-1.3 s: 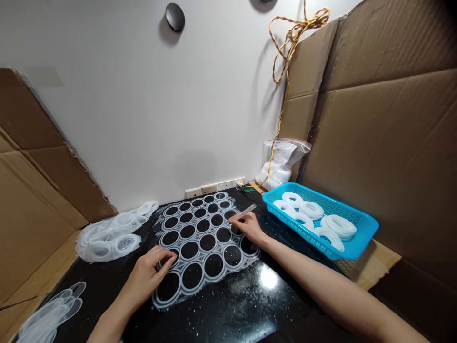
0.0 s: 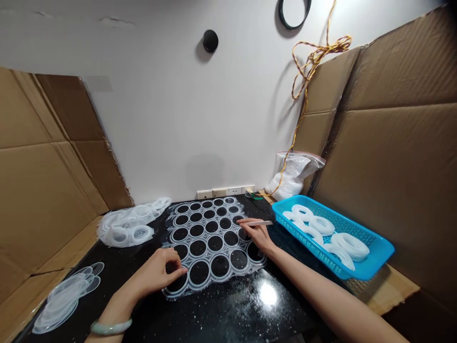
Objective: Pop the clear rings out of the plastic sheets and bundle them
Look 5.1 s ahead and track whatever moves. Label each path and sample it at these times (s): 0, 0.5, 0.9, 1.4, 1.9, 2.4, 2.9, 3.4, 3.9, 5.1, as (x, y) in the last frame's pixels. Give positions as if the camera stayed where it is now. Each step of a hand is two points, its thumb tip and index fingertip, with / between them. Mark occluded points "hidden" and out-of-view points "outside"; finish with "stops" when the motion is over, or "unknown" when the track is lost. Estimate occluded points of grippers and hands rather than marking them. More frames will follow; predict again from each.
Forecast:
clear plastic sheet of rings: (211, 242) (211, 239) (210, 240) (207, 221) (197, 165) (205, 225) (212, 237) stops
metal tweezers: (257, 223) (254, 226) (270, 273) (261, 232) (253, 128) (245, 145) (233, 194) (224, 206) (236, 212) (277, 258)
left hand: (187, 268)/(179, 274) (170, 293)/(178, 281) (163, 302)/(171, 297) (166, 240)/(165, 242) (147, 138)/(145, 145) (168, 157)/(166, 160) (185, 202)/(184, 205) (196, 208)/(195, 200) (187, 224)/(184, 213) (165, 341)/(177, 303)
right hand: (240, 223)/(237, 223) (241, 218)/(238, 222) (263, 266)/(257, 259) (259, 226)/(255, 226) (245, 130)/(244, 128) (242, 148)/(238, 146) (237, 192)/(233, 192) (227, 198)/(227, 196) (236, 209)/(238, 204) (258, 246)/(250, 241)

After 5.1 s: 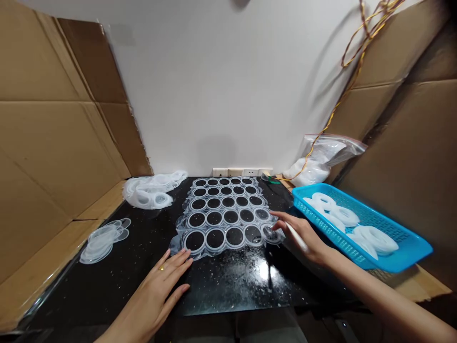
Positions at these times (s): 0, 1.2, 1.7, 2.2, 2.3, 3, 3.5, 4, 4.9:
metal tweezers: (296, 236) (208, 233) (208, 246) (208, 239) (207, 239) (208, 253) (209, 195) (215, 194) (206, 209)
left hand: (185, 287)/(196, 260) (186, 288)/(199, 264) (186, 289)/(199, 268) (186, 290)/(200, 266) (186, 289)/(200, 266) (185, 289)/(199, 267) (184, 289)/(200, 266) (186, 266)/(199, 251) (190, 251)/(199, 237)
right hand: (277, 224)/(267, 218) (193, 244)/(194, 249) (195, 253)/(189, 256) (194, 249)/(192, 253) (194, 247)/(192, 253) (194, 254)/(190, 252) (200, 196)/(197, 199) (200, 203)/(204, 208) (192, 220)/(196, 225)

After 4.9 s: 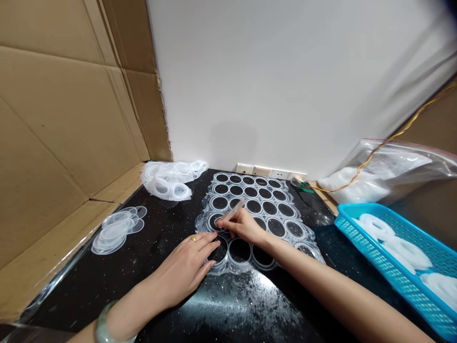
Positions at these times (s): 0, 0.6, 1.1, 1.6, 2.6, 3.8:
metal tweezers: (232, 212) (234, 213) (227, 226) (246, 169) (231, 195) (230, 179)
left hand: (210, 260)/(223, 245) (212, 261)/(223, 245) (213, 261)/(222, 246) (209, 262)/(221, 247) (215, 229)/(224, 219) (218, 209)/(223, 204)
right hand: (216, 223)/(218, 228) (218, 224)/(219, 227) (218, 232)/(215, 234) (239, 171)/(235, 173) (217, 203)/(218, 207) (220, 184)/(221, 188)

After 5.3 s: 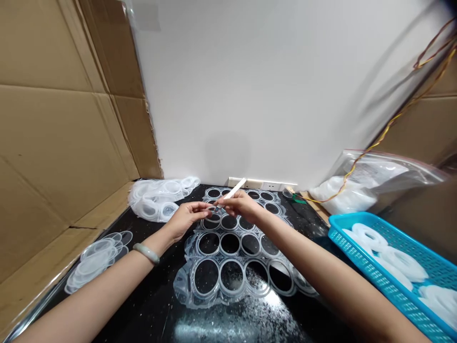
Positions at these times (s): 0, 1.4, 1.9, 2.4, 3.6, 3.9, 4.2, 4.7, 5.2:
metal tweezers: (233, 191) (218, 206) (237, 173) (244, 177) (228, 180) (222, 184) stops
small bunch of clear rings: (212, 213) hidden hidden (207, 191) (186, 174) (195, 212) (199, 216) stops
left hand: (211, 214)/(213, 208) (210, 219)/(215, 222) (212, 212)/(215, 217) (209, 185)/(209, 188) (192, 167)/(197, 164) (209, 199)/(212, 200) (212, 205)/(216, 203) stops
right hand: (218, 202)/(216, 204) (212, 208)/(209, 210) (231, 171)/(230, 172) (231, 178)/(231, 181) (218, 185)/(218, 186) (213, 191)/(214, 194) stops

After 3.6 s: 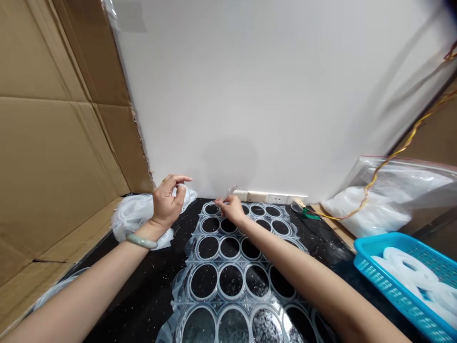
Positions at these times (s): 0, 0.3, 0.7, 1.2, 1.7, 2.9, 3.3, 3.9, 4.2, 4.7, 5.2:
metal tweezers: (228, 194) (222, 199) (224, 199) (223, 199) (223, 201) hidden (221, 200) (215, 207) (216, 206) (238, 178) (266, 203)
small bunch of clear rings: (176, 191) (188, 237) (195, 240) (195, 240) (196, 241) (195, 241) (196, 242) (196, 241) (196, 242) (195, 240) (213, 245)
left hand: (183, 184)/(191, 179) (205, 220)/(210, 221) (210, 225)/(216, 223) (209, 224)/(215, 223) (209, 224)/(215, 223) (209, 223)/(214, 225) (208, 223)/(215, 220) (208, 222)/(214, 223) (207, 223)/(214, 223) (207, 223)/(214, 221) (229, 237)/(230, 210)
right hand: (217, 200)/(217, 202) (212, 207)/(212, 210) stops

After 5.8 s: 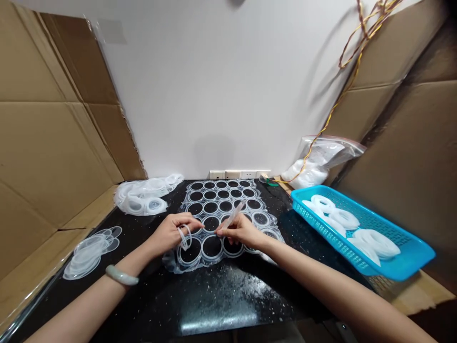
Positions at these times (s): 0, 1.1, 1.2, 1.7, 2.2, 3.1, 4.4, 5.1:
metal tweezers: (233, 214) (228, 236) (228, 236) (229, 243) (224, 240) (223, 211) hidden (232, 176)
small bunch of clear rings: (184, 237) (200, 283) (200, 284) (199, 282) (197, 281) (206, 245) (206, 248) (203, 250)
left hand: (201, 226)/(203, 230) (206, 276)/(208, 280) (205, 276)/(207, 280) (207, 271)/(209, 278) (205, 271)/(204, 280) (203, 245)/(208, 245) (204, 243)/(204, 250) (204, 244)/(211, 240)
right hand: (216, 233)/(216, 234) (215, 250)/(214, 254) (215, 251)/(214, 255) (215, 254)/(213, 258) (217, 233)/(210, 232) (210, 224)/(212, 226) unknown

